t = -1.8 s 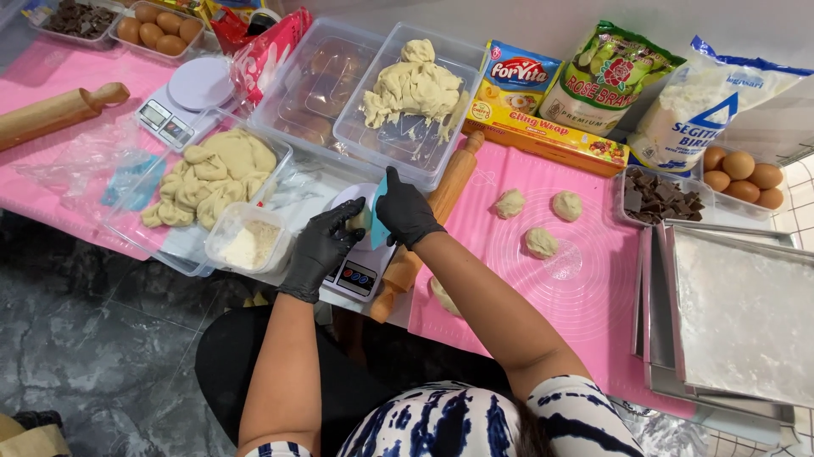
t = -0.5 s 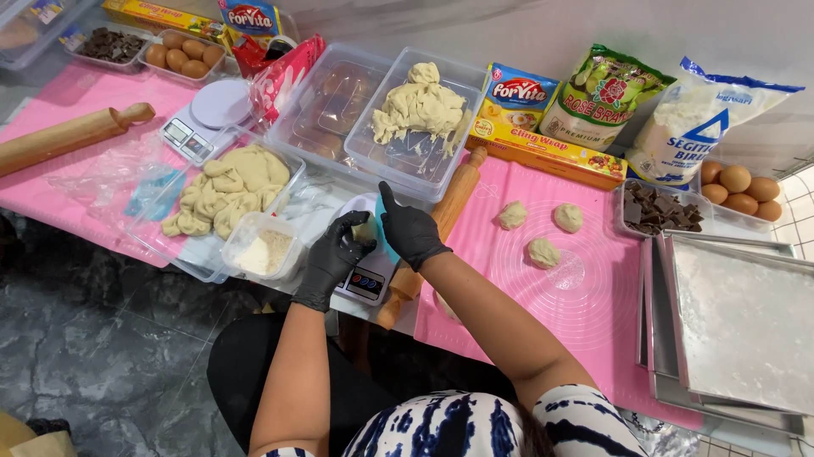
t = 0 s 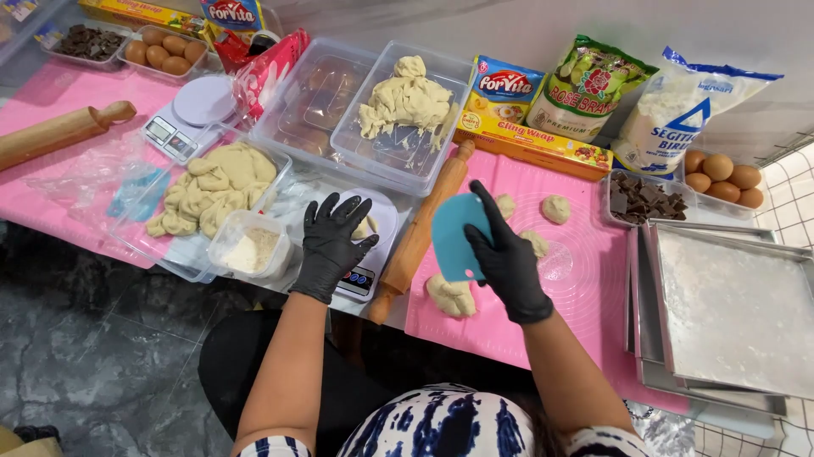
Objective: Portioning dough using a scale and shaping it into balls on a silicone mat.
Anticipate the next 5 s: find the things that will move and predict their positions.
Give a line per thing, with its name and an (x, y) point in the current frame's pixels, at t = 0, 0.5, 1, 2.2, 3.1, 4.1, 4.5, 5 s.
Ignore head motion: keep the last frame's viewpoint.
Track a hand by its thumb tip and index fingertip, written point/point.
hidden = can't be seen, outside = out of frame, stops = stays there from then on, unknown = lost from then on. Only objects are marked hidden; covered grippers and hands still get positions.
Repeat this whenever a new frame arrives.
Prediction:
blue plastic dough scraper: (460, 236) (597, 308) (589, 310) (545, 288) (352, 188) (337, 198) (326, 203) (336, 196)
small dough ball: (362, 228) (359, 207) (356, 225) stops
left hand: (375, 238)/(370, 203) (373, 203)/(365, 203) (452, 291)/(457, 274) (307, 232)/(292, 211) (349, 229)/(330, 196) (336, 217)/(332, 204) (331, 215)/(330, 204) (326, 220)/(328, 210)
right hand: (467, 230)/(476, 185) (611, 302)/(630, 263) (606, 295)/(623, 263) (547, 286)/(574, 251) (361, 190)/(358, 171) (343, 199)/(336, 180) (343, 220)/(333, 193) (354, 214)/(328, 196)

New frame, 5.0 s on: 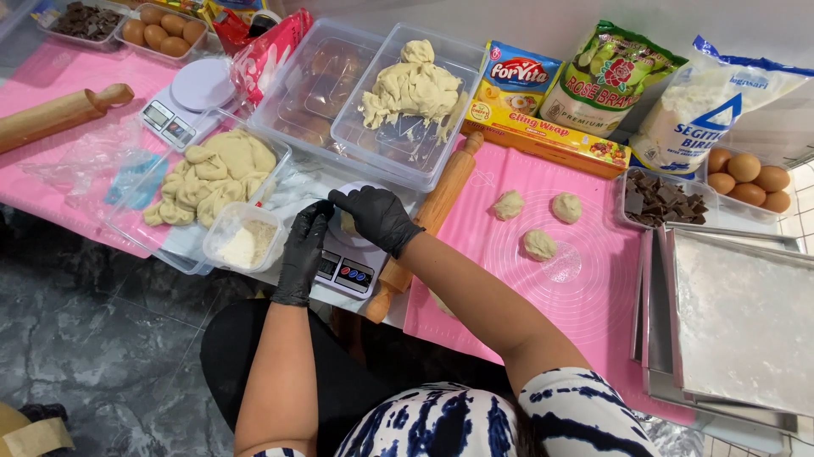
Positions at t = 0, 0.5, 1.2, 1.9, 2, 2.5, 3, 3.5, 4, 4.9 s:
blue plastic dough scraper: (336, 186) (348, 178) (510, 272) (489, 274) (480, 277) (491, 268) (507, 274) (562, 310) stops
small dough ball: (348, 225) (348, 225) (348, 225) (348, 225) (348, 225) (348, 225) (348, 225) (358, 218) (345, 203) (358, 213)
left hand: (325, 212)/(327, 201) (323, 211)/(325, 198) (298, 205)/(304, 188) (297, 205)/(296, 189) (299, 205)/(300, 189) (298, 207)/(298, 191) (307, 207)/(306, 191) (384, 226)/(360, 184) (358, 191)/(349, 191) (364, 207)/(355, 204)
right hand: (355, 205)/(327, 186) (363, 186)/(356, 169) (517, 268)/(536, 251) (495, 267)/(512, 250) (484, 269)/(500, 252) (496, 265)/(511, 249) (514, 271)/(527, 256) (578, 300)/(593, 276) (589, 303)/(600, 284) (576, 305)/(582, 289)

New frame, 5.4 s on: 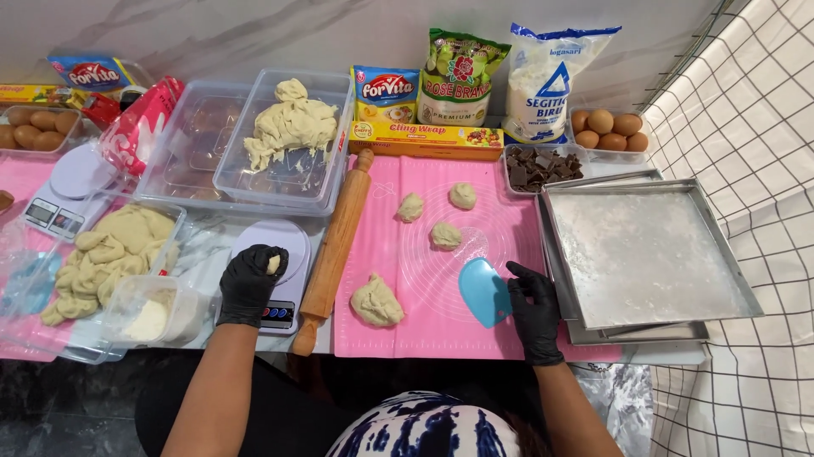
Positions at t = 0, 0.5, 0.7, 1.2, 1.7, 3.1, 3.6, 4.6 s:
small dough ball: (272, 264) (268, 268) (270, 271) (269, 265) (228, 264) (391, 360) (373, 340) (385, 321)
left hand: (281, 254)/(268, 255) (286, 265)/(274, 254) (285, 262)/(275, 255) (285, 256)/(271, 248) (198, 253)/(221, 239) (331, 295)/(345, 265) (356, 295)/(372, 263) (365, 288)/(400, 269)
right hand: (509, 282)/(512, 264) (515, 283)/(520, 267) (512, 284)/(516, 269) (510, 285)/(514, 268) (507, 283)/(513, 268) (374, 363)/(370, 343) (374, 371)/(359, 315) (410, 329)/(405, 293)

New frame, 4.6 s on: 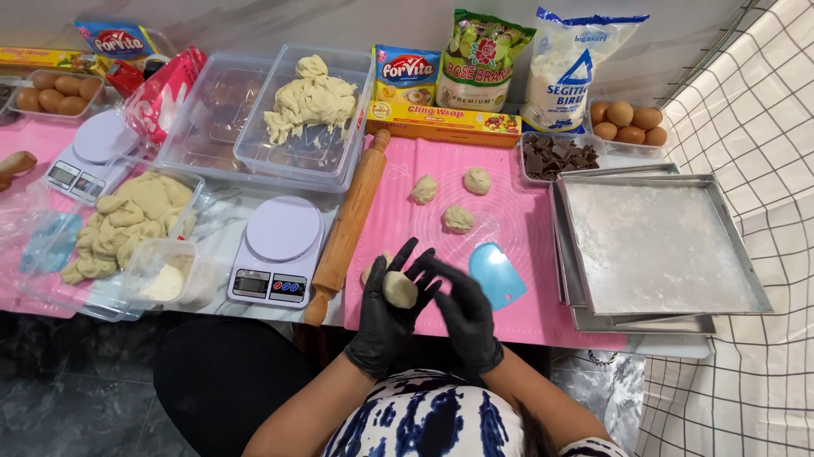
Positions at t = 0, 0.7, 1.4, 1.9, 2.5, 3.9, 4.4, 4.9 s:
blue plastic dough scraper: (496, 274) (496, 274) (496, 274) (496, 274) (487, 260) (493, 268) (491, 267) (499, 269)
small dough ball: (399, 289) (439, 269) (394, 322) (521, 214) stops
irregular dough lump: (375, 269) (375, 269) (375, 269) (375, 269) (393, 268) (400, 288) (400, 315) (409, 274)
left hand: (382, 255)/(416, 240) (366, 250)/(389, 222) (350, 259)/(361, 235) (296, 255)/(312, 219) (408, 312)/(394, 248) (400, 302)/(396, 293) (392, 337)/(392, 323) (410, 290)/(385, 264)
right hand: (427, 295)/(424, 260) (422, 290)/(428, 250) (368, 331)/(367, 281) (498, 209)/(510, 187) (473, 279)/(496, 237) (476, 289)/(510, 224) (474, 291)/(503, 228) (486, 282)/(516, 224)

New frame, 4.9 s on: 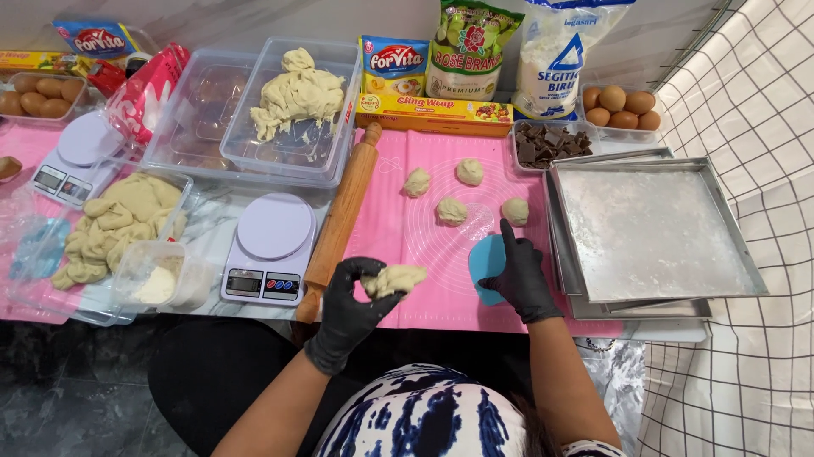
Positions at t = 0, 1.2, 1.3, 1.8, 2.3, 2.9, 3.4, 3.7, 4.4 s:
blue plastic dough scraper: (490, 268) (420, 235) (417, 235) (398, 230) (398, 229) (399, 228) (411, 247) (423, 263) (453, 262)
irregular dough lump: (393, 281) (402, 264) (400, 262) (396, 266) (395, 267) (396, 267) (399, 264) (401, 264) (411, 263)
left hand: (401, 293)/(375, 267) (416, 290)/(408, 247) (415, 289)/(407, 251) (417, 282)/(401, 249) (418, 280)/(403, 251) (422, 287)/(403, 244) (418, 290)/(402, 247) (416, 288)/(402, 249) (414, 284)/(404, 252)
right hand: (478, 281)/(507, 221) (423, 229)/(423, 199) (418, 228)/(419, 200) (396, 246)/(403, 208) (391, 247)/(401, 209) (397, 242)/(405, 209) (418, 255)/(421, 223) (426, 271)/(433, 244) (457, 274)/(475, 244)

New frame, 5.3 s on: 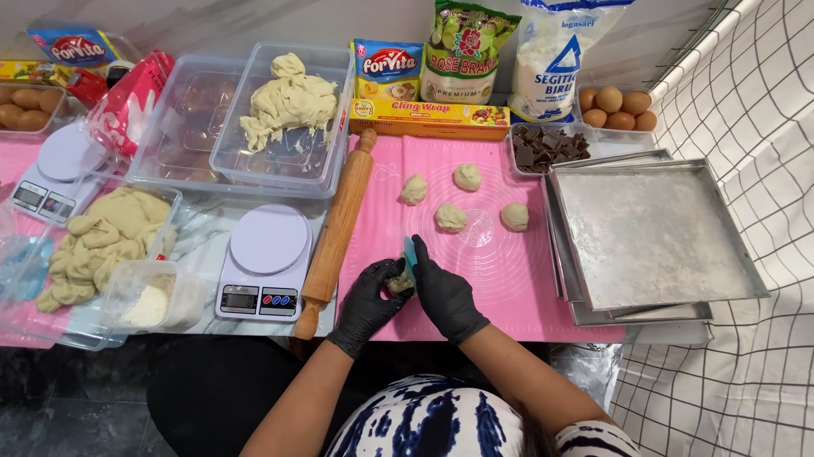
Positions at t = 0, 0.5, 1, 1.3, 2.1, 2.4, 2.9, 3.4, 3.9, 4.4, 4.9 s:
blue plastic dough scraper: (411, 261) (401, 248) (412, 265) (428, 276) (439, 260) (417, 262) (411, 275) (401, 256) (416, 266) (413, 266) (435, 267)
left hand: (412, 296)/(404, 272) (406, 293)/(402, 271) (408, 292)/(396, 275) (408, 290)/(394, 274) (401, 297)/(395, 283) (398, 297)/(393, 288) (398, 298)/(391, 287) (394, 300)/(388, 290) (396, 300)/(392, 285) (399, 285)/(391, 266) (409, 293)/(401, 286)
right hand: (421, 269)/(415, 239) (399, 255)/(402, 220) (421, 274)/(418, 244) (436, 284)/(442, 254) (440, 258)/(451, 233) (416, 259)/(417, 231) (420, 282)/(411, 255) (406, 261)/(402, 234) (418, 270)/(418, 242) (416, 270)/(415, 242) (434, 262)/(445, 241)

